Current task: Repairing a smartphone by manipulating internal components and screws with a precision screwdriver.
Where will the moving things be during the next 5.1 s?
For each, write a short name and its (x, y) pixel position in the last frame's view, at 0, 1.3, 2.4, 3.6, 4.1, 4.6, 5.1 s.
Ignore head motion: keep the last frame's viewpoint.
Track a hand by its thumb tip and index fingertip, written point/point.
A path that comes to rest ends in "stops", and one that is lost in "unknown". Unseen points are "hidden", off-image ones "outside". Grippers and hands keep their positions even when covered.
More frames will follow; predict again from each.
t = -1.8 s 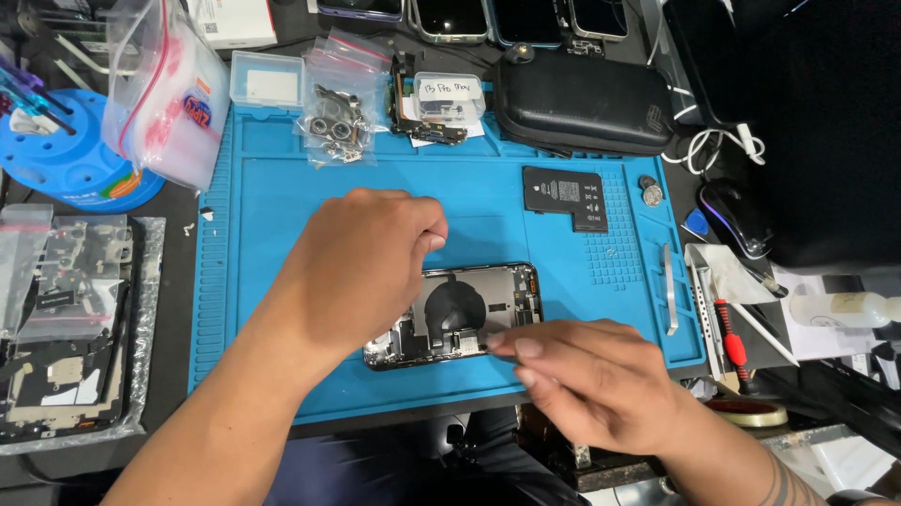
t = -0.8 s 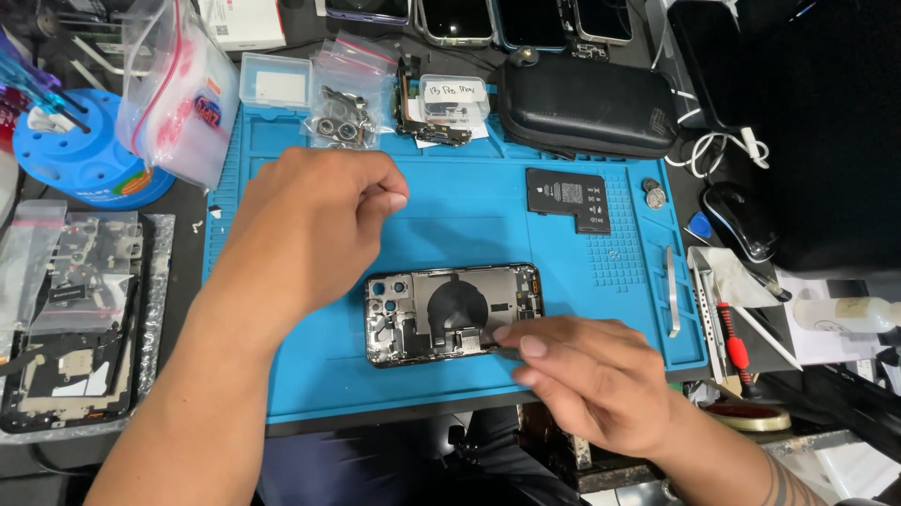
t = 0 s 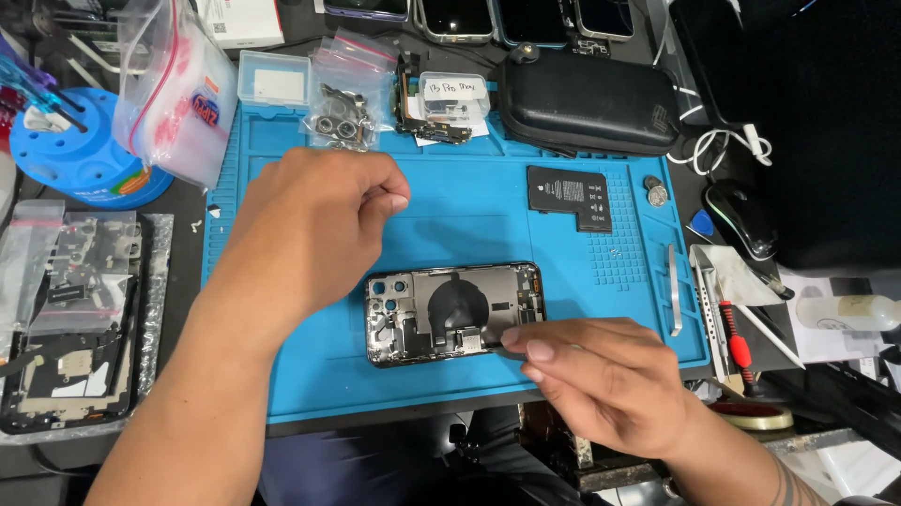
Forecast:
silver precision screwdriver: (512, 353) (593, 311) (827, 269) (762, 265) (585, 341) (793, 315) (756, 322)
left hand: (375, 195)/(391, 225) (483, 290)/(487, 306) (532, 256)/(576, 254) (403, 381)/(426, 266) stops
right hand: (537, 370)/(531, 346) (595, 324)/(642, 298) (848, 268)/outside (779, 293)/(788, 234) (563, 359)/(546, 323) (779, 325)/(788, 316) (761, 334)/(772, 340)

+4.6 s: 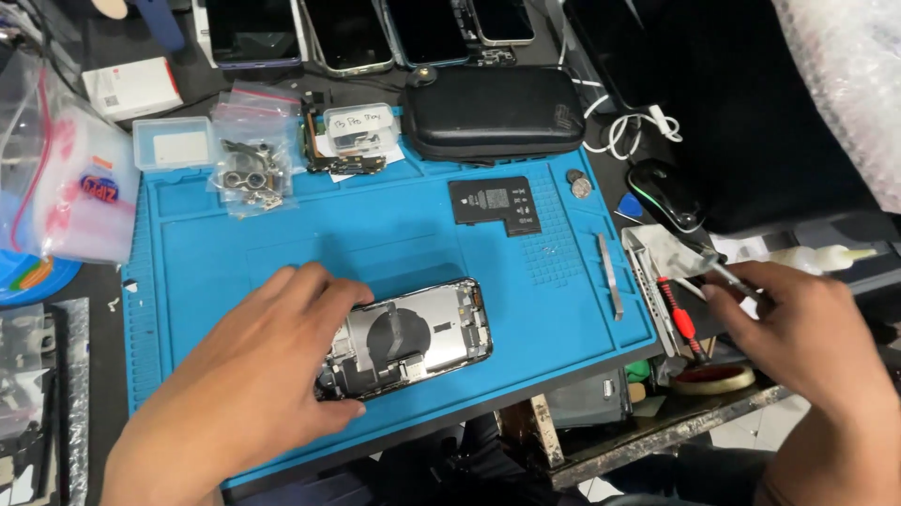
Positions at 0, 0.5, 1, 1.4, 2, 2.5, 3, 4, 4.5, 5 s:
silver precision screwdriver: (732, 278) (706, 290) (721, 280) (641, 277) (635, 298) stops
white plastic pry stick: (693, 288) (693, 288) (693, 288) (693, 288) (693, 288) (682, 278) (504, 295) (464, 301) (465, 304) (485, 301)
right hand: (716, 292)/(724, 281) (706, 302)/(719, 306) (699, 303)/(713, 275) (650, 298)/(641, 259) (729, 301)/(729, 300) (698, 296)/(700, 287) (570, 278)/(515, 289) (493, 293)/(484, 302) (492, 295)/(496, 308) (535, 308)/(514, 294)

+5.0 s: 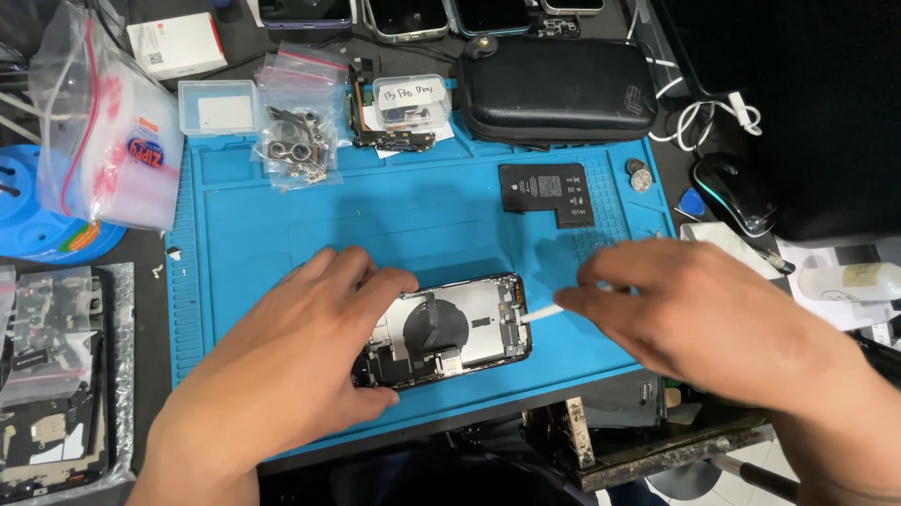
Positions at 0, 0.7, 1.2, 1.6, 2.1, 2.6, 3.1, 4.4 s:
white plastic pry stick: (552, 309) (558, 341) (545, 359) (543, 358) (549, 363) (549, 346) (511, 361) (788, 324)
right hand: (588, 310)/(566, 294) (611, 357)/(573, 331) (594, 390)/(558, 349) (579, 386)/(552, 350) (580, 383)/(553, 355) (560, 357)/(548, 324) (526, 348)/(511, 339) (706, 332)/(713, 317)

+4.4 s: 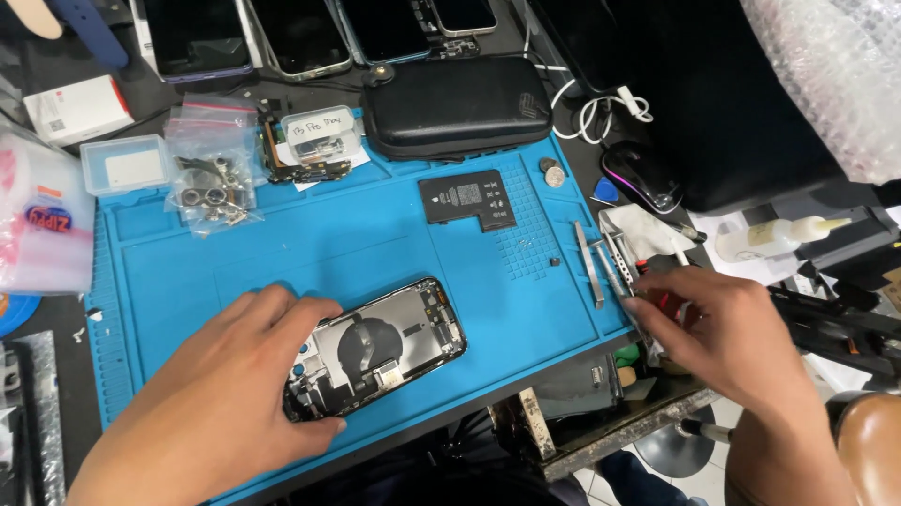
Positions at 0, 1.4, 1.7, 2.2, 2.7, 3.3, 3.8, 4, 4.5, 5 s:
silver precision screwdriver: (615, 285) (563, 302) (508, 295) stops
red and black screwdriver: (664, 302) (664, 302) (658, 293) (744, 272) (480, 313) (439, 355) (431, 357) (415, 366) (416, 352) (413, 359)
left hand: (340, 432)/(338, 316) (338, 430)/(334, 309) (338, 431)/(333, 310) (331, 424)/(333, 314) (324, 419)/(331, 318) stops
right hand: (632, 308)/(638, 293) (587, 322)/(575, 268) (662, 298)/(668, 283) (726, 273)/(745, 264) (508, 342)/(508, 269) (483, 367)/(512, 332) (472, 369)/(508, 336) (458, 374)/(502, 345) (481, 349)/(487, 326) (481, 366)/(487, 334)

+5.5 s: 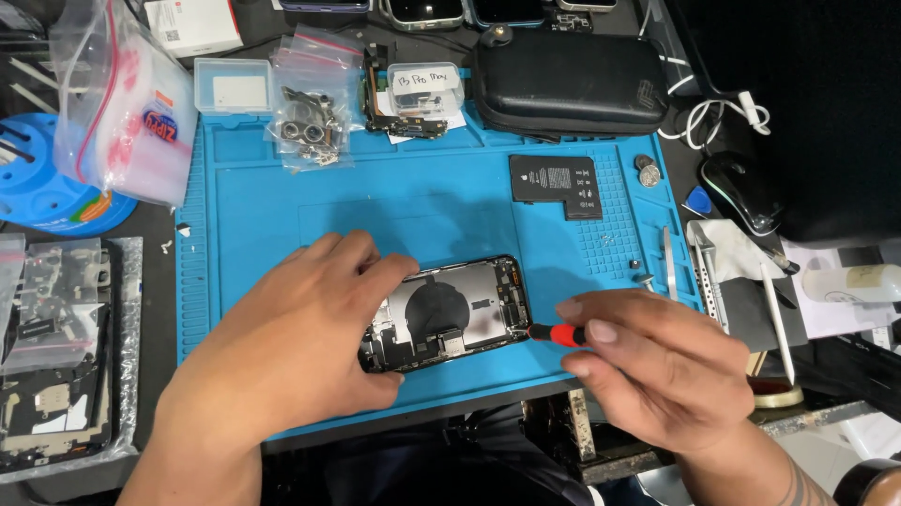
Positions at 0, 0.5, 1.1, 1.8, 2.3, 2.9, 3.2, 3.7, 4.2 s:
red and black screwdriver: (566, 335) (568, 334) (566, 335) (568, 335) (600, 328) (574, 331) stops
right hand: (572, 361)/(590, 332) (586, 359)/(599, 329) (586, 351)/(594, 329) (587, 355)/(598, 329) (599, 344)/(652, 313) (576, 349)/(606, 327) (576, 352)/(602, 331) (589, 356)/(605, 338) (593, 352)/(601, 336)

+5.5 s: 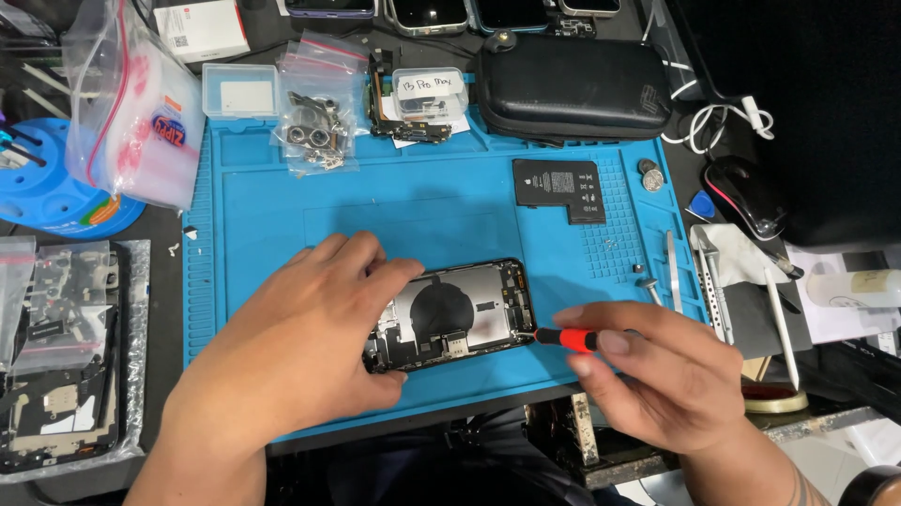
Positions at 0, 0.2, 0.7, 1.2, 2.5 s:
white plastic pry stick: (783, 329) (783, 329) (783, 329) (783, 329) (789, 312)
red and black screwdriver: (576, 340) (577, 338) (576, 346) (591, 340) (754, 292)
right hand: (578, 360)/(607, 343) (583, 358)/(613, 344) (582, 374)/(609, 351) (583, 357)/(632, 334) (798, 323)/(802, 311)

